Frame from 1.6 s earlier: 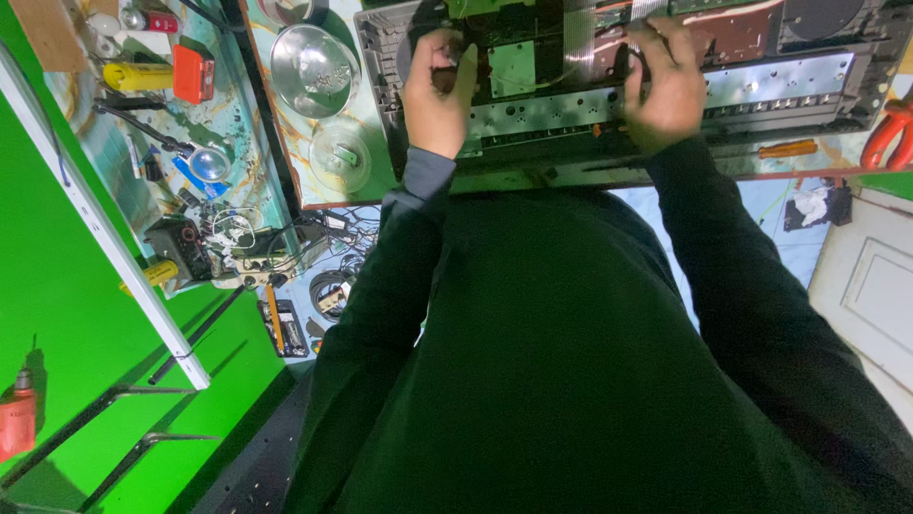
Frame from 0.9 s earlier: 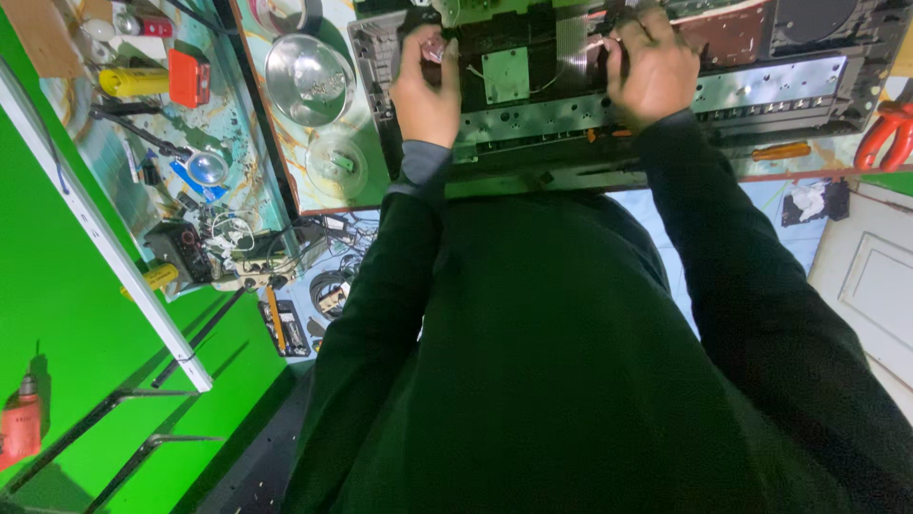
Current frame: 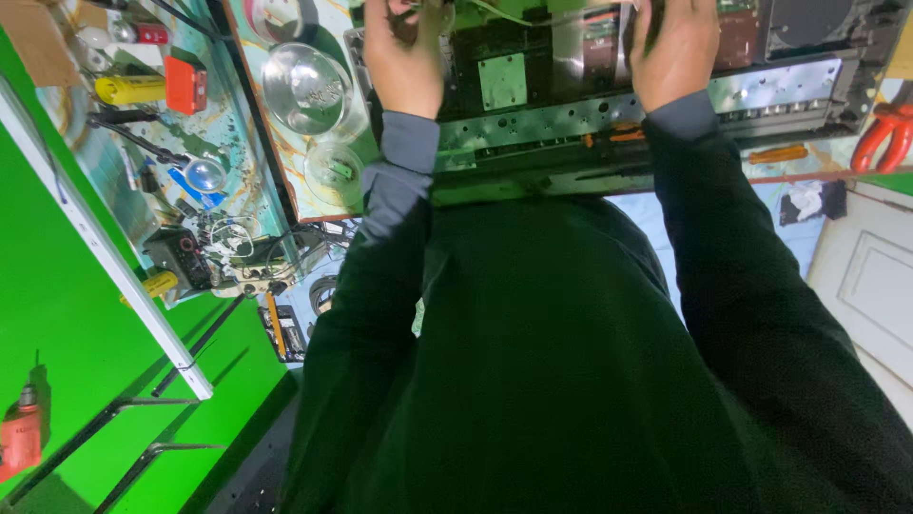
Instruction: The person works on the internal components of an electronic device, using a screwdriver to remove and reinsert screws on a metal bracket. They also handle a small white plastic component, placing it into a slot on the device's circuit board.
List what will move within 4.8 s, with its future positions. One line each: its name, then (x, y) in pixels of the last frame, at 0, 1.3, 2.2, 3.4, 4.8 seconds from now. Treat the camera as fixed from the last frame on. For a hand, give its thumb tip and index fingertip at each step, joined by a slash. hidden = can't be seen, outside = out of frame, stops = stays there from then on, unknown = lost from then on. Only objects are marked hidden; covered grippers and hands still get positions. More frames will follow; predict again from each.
left hand: (436, 3)/outside outside outside (499, 173)/(499, 133) (533, 240)/(532, 229)

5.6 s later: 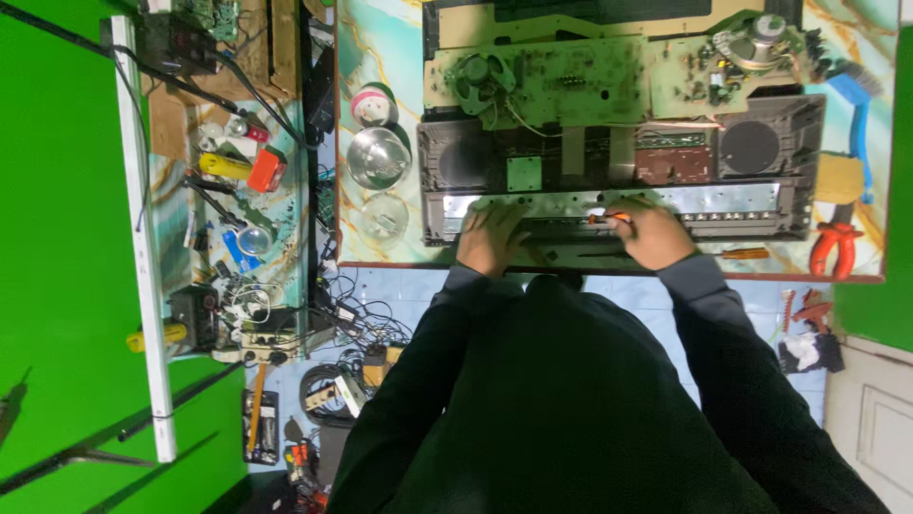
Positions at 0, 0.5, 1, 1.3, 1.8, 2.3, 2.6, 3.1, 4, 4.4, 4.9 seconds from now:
orange and black screwdriver: (599, 218) (590, 243) (643, 231) (646, 227) (591, 226) (592, 231) (592, 226) (561, 228) (525, 211) (517, 176) (513, 169)
left hand: (521, 236)/(522, 209) (501, 242)/(512, 223) (501, 227)/(509, 215) (512, 205)/(514, 185) (506, 222)/(508, 201) (507, 216)/(511, 201) (505, 216)/(511, 200) (502, 217)/(510, 197) (520, 200)/(534, 186) (515, 184)/(526, 169) (519, 189)/(532, 174)
right hand: (613, 223)/(611, 213) (550, 234)/(540, 234) (535, 223)/(530, 216) (544, 205)/(539, 196) (522, 206)/(523, 197) (522, 204)/(525, 198) (522, 203)/(523, 199) (516, 207)/(520, 206) (520, 210)/(512, 199) (523, 176)/(526, 155) (508, 161)/(509, 145)

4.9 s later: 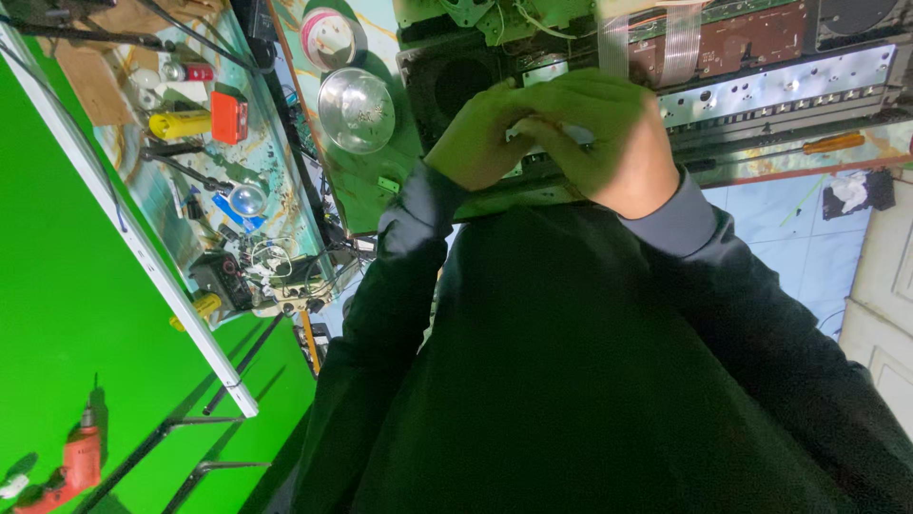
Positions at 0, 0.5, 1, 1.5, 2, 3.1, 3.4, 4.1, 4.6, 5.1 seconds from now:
orange and black screwdriver: (531, 123) (556, 105) (547, 147) (552, 145) (541, 130) (521, 123) (523, 133) (544, 119) (539, 116) (532, 120)
left hand: (541, 140)/(557, 117) (537, 130)/(546, 94) (540, 148)/(552, 111) (546, 144)/(550, 120) (540, 132)/(546, 100) (541, 123)/(534, 87) (536, 128)/(540, 96) (552, 116)/(550, 91) (550, 114)/(554, 87) (555, 116)/(564, 99)
right hand: (527, 127)/(525, 103) (542, 121)/(557, 76) (544, 140)/(540, 119) (556, 155)/(532, 123) (541, 140)/(532, 115) (540, 136)/(524, 113) (535, 144)/(524, 120) (553, 135)/(544, 111) (550, 131)/(533, 104) (541, 135)/(538, 109)

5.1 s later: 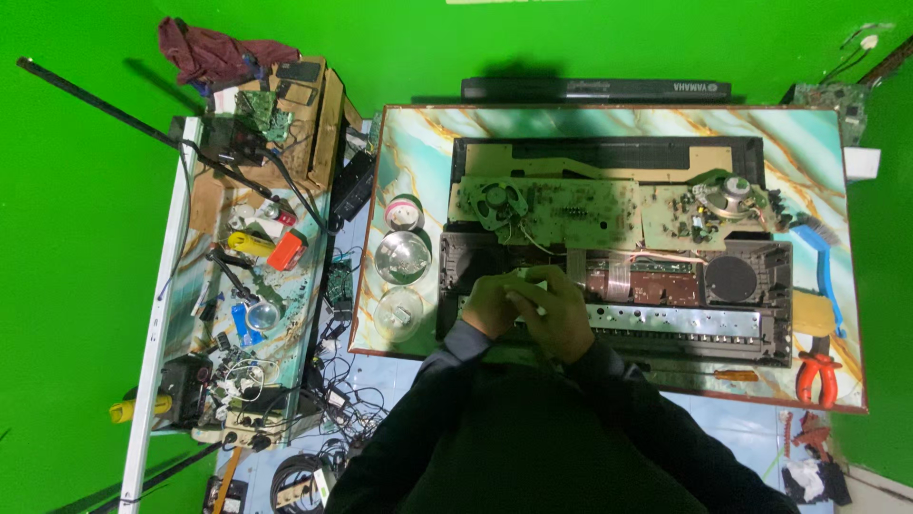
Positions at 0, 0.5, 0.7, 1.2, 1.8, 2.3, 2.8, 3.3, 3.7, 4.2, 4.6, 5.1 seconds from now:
orange and black screwdriver: (511, 293) (522, 277) (524, 280) (527, 285) (531, 288) (533, 304) (538, 300) (579, 316) (587, 322) (597, 329) (598, 341) (597, 351)
left hand: (525, 297)/(532, 289) (531, 292)/(533, 268) (531, 291)/(535, 273) (529, 296)/(533, 278) (529, 309)/(530, 284) (531, 312)/(534, 294) (541, 313)/(537, 293) (505, 323)/(505, 315) (509, 339)/(511, 328) (511, 338)/(512, 326) (515, 335)/(515, 324) (511, 329)/(513, 327)
right hand: (514, 299)/(515, 283) (523, 281)/(519, 255) (527, 277)/(514, 257) (528, 279)/(525, 267) (531, 291)/(527, 269) (532, 307)/(526, 280) (554, 316)/(543, 295) (527, 324)/(528, 319) (530, 324)/(529, 321) (531, 324)/(530, 320) (534, 328)/(533, 323) (537, 333)/(534, 326)

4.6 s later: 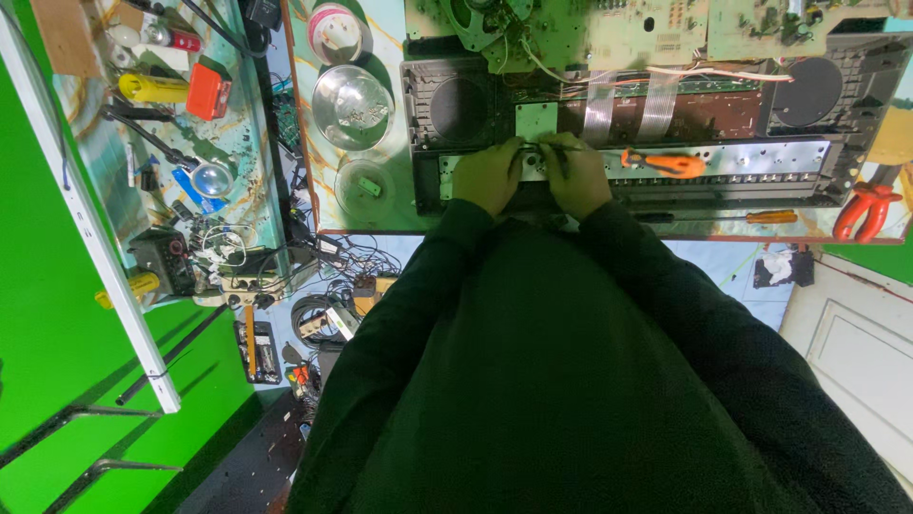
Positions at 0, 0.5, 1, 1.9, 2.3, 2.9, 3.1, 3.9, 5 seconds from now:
orange and black screwdriver: (631, 158) (626, 172) (625, 185) (604, 121) (526, 177) (506, 192) (473, 198) (406, 205) (428, 194)
left hand: (520, 157)/(518, 141) (514, 147)/(516, 144) (515, 147)/(510, 142) (539, 155)/(567, 155) (501, 162)/(611, 128) (475, 187)/(586, 158) (475, 196)/(572, 172) (480, 238)/(488, 230) (416, 230)/(418, 244)
right hand: (545, 147)/(543, 140) (548, 153)/(545, 143) (547, 155)/(545, 144) (584, 183)/(594, 178) (581, 231)/(582, 213) (551, 266)/(558, 240) (538, 268)/(541, 248) (495, 271)/(498, 261) (481, 239)/(482, 235)

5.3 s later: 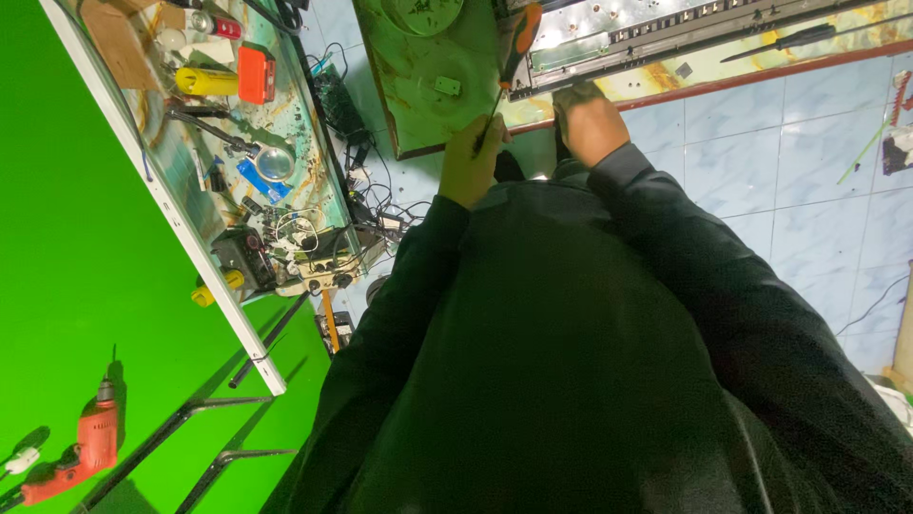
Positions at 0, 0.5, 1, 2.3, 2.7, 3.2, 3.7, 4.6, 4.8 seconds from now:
orange and black screwdriver: (506, 80) (539, 70) (651, 84) (757, 18) (733, 11) (681, 14) outside outside outside
left hand: (499, 119)/(503, 140) (512, 107)/(518, 111) (580, 103)/(581, 98) (625, 29)/outside (626, 26)/outside outside outside outside outside
right hand: (565, 113)/(560, 104) (571, 109)/(573, 96) (609, 111)/(599, 106) (652, 3)/outside (647, 2)/outside (639, 29)/(633, 12) outside outside outside

